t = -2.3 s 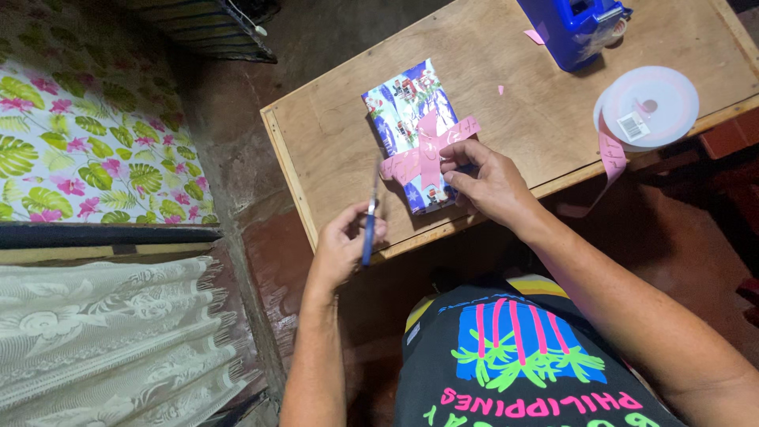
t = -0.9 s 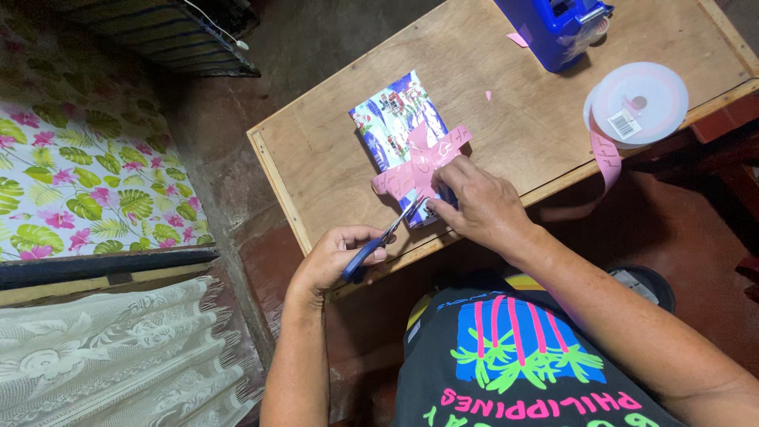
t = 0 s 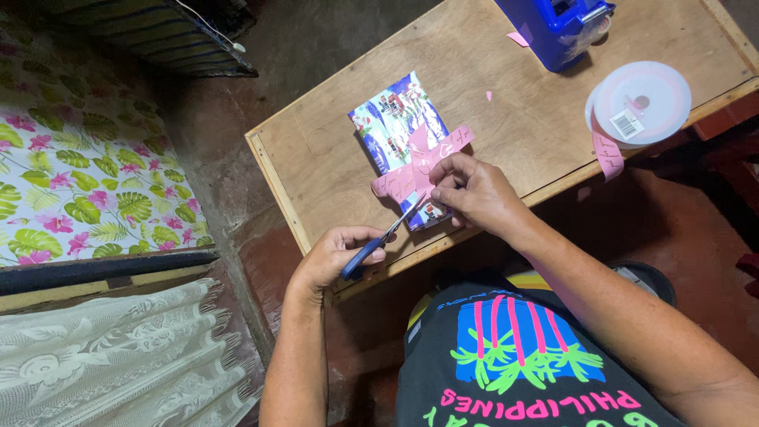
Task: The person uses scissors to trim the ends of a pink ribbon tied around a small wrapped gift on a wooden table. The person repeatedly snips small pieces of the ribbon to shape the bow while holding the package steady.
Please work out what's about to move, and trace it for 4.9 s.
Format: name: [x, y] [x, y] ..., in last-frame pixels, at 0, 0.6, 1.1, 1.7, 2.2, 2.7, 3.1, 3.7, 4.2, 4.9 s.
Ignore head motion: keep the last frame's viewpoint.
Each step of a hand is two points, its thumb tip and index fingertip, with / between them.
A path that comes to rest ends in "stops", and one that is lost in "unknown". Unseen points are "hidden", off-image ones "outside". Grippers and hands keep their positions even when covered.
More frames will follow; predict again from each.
blue-handled scissors: [383, 237] [384, 238] [385, 239] [384, 240] [385, 240] [384, 244] [383, 242] [385, 241] [377, 249] [459, 265]
left hand: [382, 256]/[391, 240] [383, 257]/[390, 239] [382, 258]/[390, 239] [382, 259]/[390, 241] [383, 259]/[390, 241] [381, 262]/[392, 246] [382, 259]/[392, 243] [384, 260]/[390, 243] [374, 270]/[386, 253] [482, 280]/[465, 250]

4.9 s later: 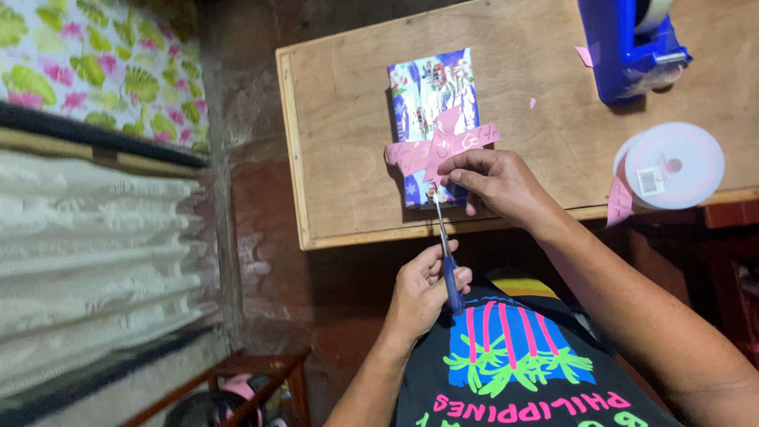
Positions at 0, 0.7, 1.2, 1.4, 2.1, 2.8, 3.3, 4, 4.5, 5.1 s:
blue-handled scissors: [447, 254] [475, 247] [474, 244] [473, 244] [466, 252] [420, 248] [416, 251] [406, 238] [405, 238] [413, 238]
left hand: [465, 273]/[456, 243] [486, 249]/[473, 232] [484, 245]/[473, 230] [484, 244]/[473, 229] [474, 249]/[466, 231] [436, 249]/[418, 226] [432, 256]/[414, 222] [412, 243]/[410, 215] [412, 244]/[409, 217] [417, 245]/[417, 222]
right hand: [451, 174]/[440, 172] [451, 180]/[439, 177] [453, 180]/[439, 175] [452, 180]/[440, 175] [449, 183]/[437, 180] [434, 198]/[446, 183] [441, 186]/[449, 180] [436, 192]/[443, 181] [440, 188]/[443, 178] [442, 190]/[446, 183]

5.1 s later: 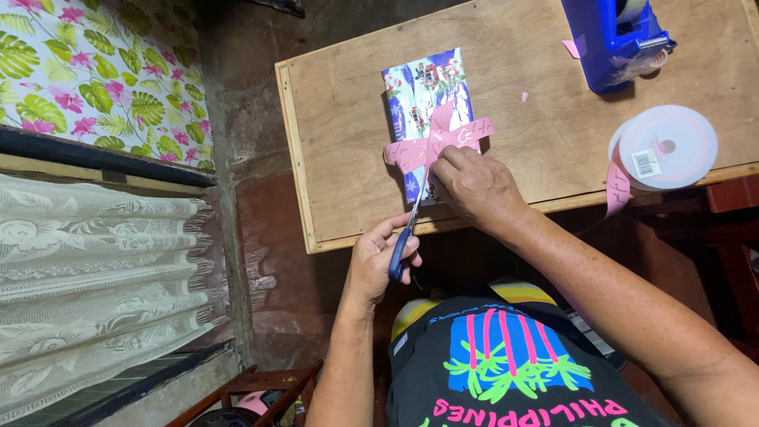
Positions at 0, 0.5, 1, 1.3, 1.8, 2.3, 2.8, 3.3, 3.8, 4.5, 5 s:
blue-handled scissors: [408, 228] [409, 228] [393, 228] [367, 210] [368, 181] [380, 196] stops
left hand: [415, 240]/[414, 217] [416, 239]/[415, 217] [397, 237]/[398, 212] [374, 220]/[358, 202] [377, 204]/[371, 193] [420, 183]/[414, 180] [413, 179]/[409, 167] [419, 175]/[410, 179] [413, 168]/[414, 177] [428, 172]/[422, 168] [421, 172]/[421, 170]
right hand: [437, 183]/[441, 175] [431, 181]/[440, 173] [443, 228]/[447, 219] [454, 175]/[455, 155] [442, 175]/[438, 165] [443, 176]/[437, 166] [444, 178]/[437, 169] [444, 182]/[437, 171] [438, 181]/[439, 167] [434, 173]/[439, 164] [435, 175]/[439, 167]

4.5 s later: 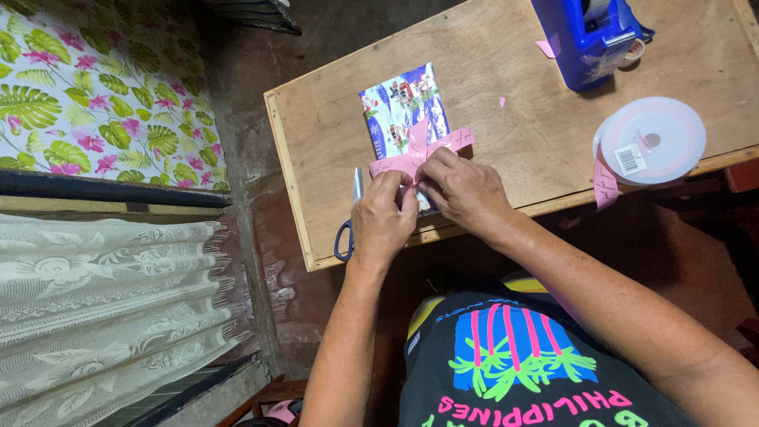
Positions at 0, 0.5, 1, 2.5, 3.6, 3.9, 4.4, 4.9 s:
left hand: [413, 186]/[407, 182] [408, 185]/[408, 183] [410, 195]/[404, 186] [400, 192]/[399, 190] [413, 189]/[407, 191] [408, 191]/[406, 192] [354, 227]/[339, 216] [355, 239]/[344, 214]

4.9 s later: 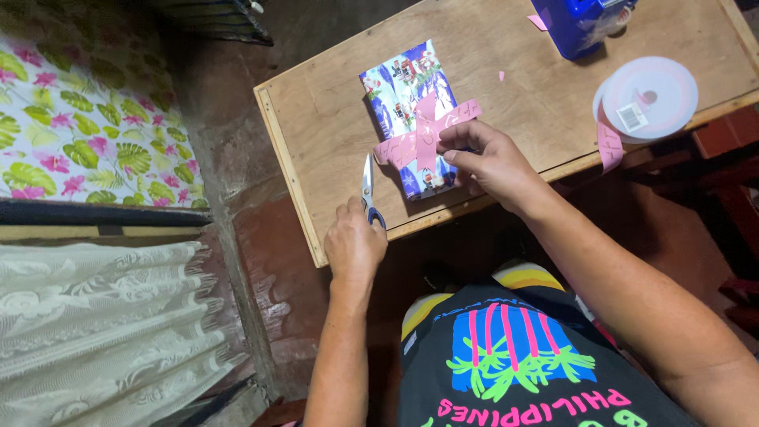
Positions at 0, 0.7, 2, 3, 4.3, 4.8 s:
blue-handled scissors: [369, 202] [383, 216] [380, 199] [379, 203] [380, 214] [412, 226]
wrapped gift with pink ribbon bow: [417, 120] [423, 111] [414, 111] [413, 108] stops
left hand: [371, 223]/[356, 198] [385, 234]/[380, 213] [375, 218]/[382, 206] [375, 224]/[384, 210] [380, 234]/[388, 220] [422, 242]/[418, 224]
right hand: [450, 157]/[443, 141] [449, 155]/[443, 135] [429, 168]/[445, 154] [436, 170]/[444, 161] [435, 154]/[442, 152] [441, 146]/[439, 130]

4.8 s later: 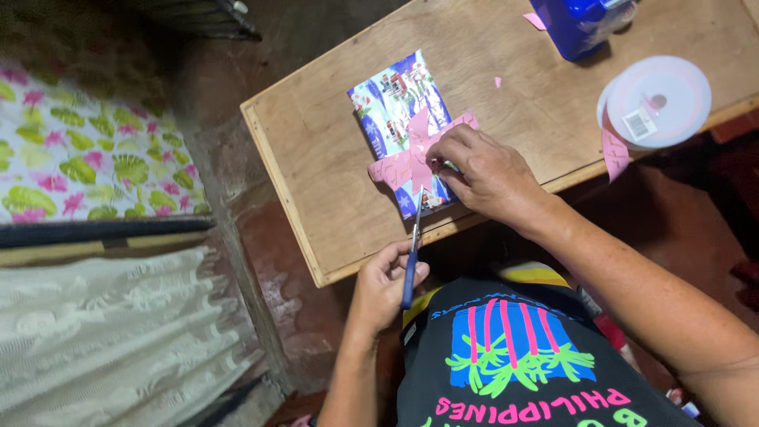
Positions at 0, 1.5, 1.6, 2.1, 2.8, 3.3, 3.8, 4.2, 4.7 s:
blue-handled scissors: [413, 254] [432, 249] stops
wrapped gift with pink ribbon bow: [408, 134] [425, 129] stops
left hand: [424, 268]/[420, 247] [444, 256]/[442, 239] [445, 255]/[442, 238] [446, 255]/[443, 239] [445, 258]/[442, 241] [442, 254]/[440, 238] stops
right hand: [439, 175]/[436, 158] [424, 181]/[418, 165] [424, 184]/[420, 172] [422, 182]/[422, 169] [421, 186]/[423, 174] stops

